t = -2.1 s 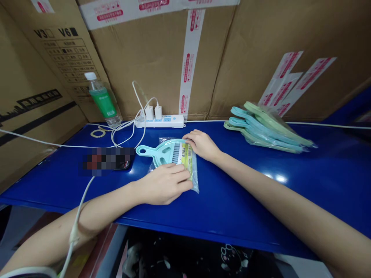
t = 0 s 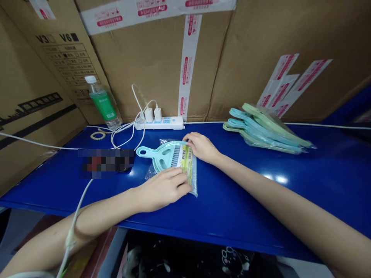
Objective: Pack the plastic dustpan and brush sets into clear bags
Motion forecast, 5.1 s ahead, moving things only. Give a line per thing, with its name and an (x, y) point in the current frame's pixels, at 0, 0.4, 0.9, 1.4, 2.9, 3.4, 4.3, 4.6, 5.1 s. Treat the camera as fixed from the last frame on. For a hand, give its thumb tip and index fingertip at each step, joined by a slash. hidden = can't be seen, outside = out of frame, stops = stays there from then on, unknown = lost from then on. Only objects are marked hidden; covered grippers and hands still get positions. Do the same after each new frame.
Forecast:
light blue dustpan and brush set in clear bag: (172, 158) (173, 151) (169, 142) (167, 141) (168, 146) (169, 148) (167, 142) stops
left hand: (186, 187)/(188, 189) (184, 177)/(184, 179) (173, 162)/(179, 163) (170, 158)/(179, 158) (173, 169)/(181, 171) (173, 171)/(181, 174) (175, 162)/(180, 163) (174, 159)/(179, 161) (174, 159)/(172, 160)
right hand: (187, 143)/(181, 145) (190, 138)/(183, 139) (190, 139)/(185, 131) (182, 144)/(177, 137) (179, 147)/(175, 135) (179, 145)/(177, 134) stops

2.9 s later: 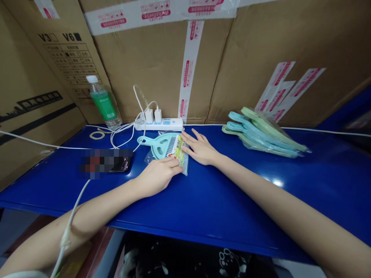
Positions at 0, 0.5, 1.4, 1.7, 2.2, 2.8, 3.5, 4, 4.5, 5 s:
left hand: (173, 170)/(180, 173) (173, 172)/(181, 175) (175, 163)/(179, 164) (174, 160)/(179, 162) (174, 160)/(172, 161) stops

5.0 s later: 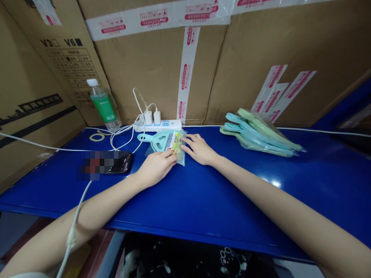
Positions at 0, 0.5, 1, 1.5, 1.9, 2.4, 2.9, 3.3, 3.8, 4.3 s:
left hand: (175, 161)/(174, 163) (173, 163)/(173, 166) (182, 175)/(175, 177) (181, 186)/(171, 188) stops
right hand: (179, 146)/(177, 139) (180, 147)/(177, 139) (180, 147)/(178, 139) (195, 144)/(192, 144) (193, 146)/(193, 145) unknown

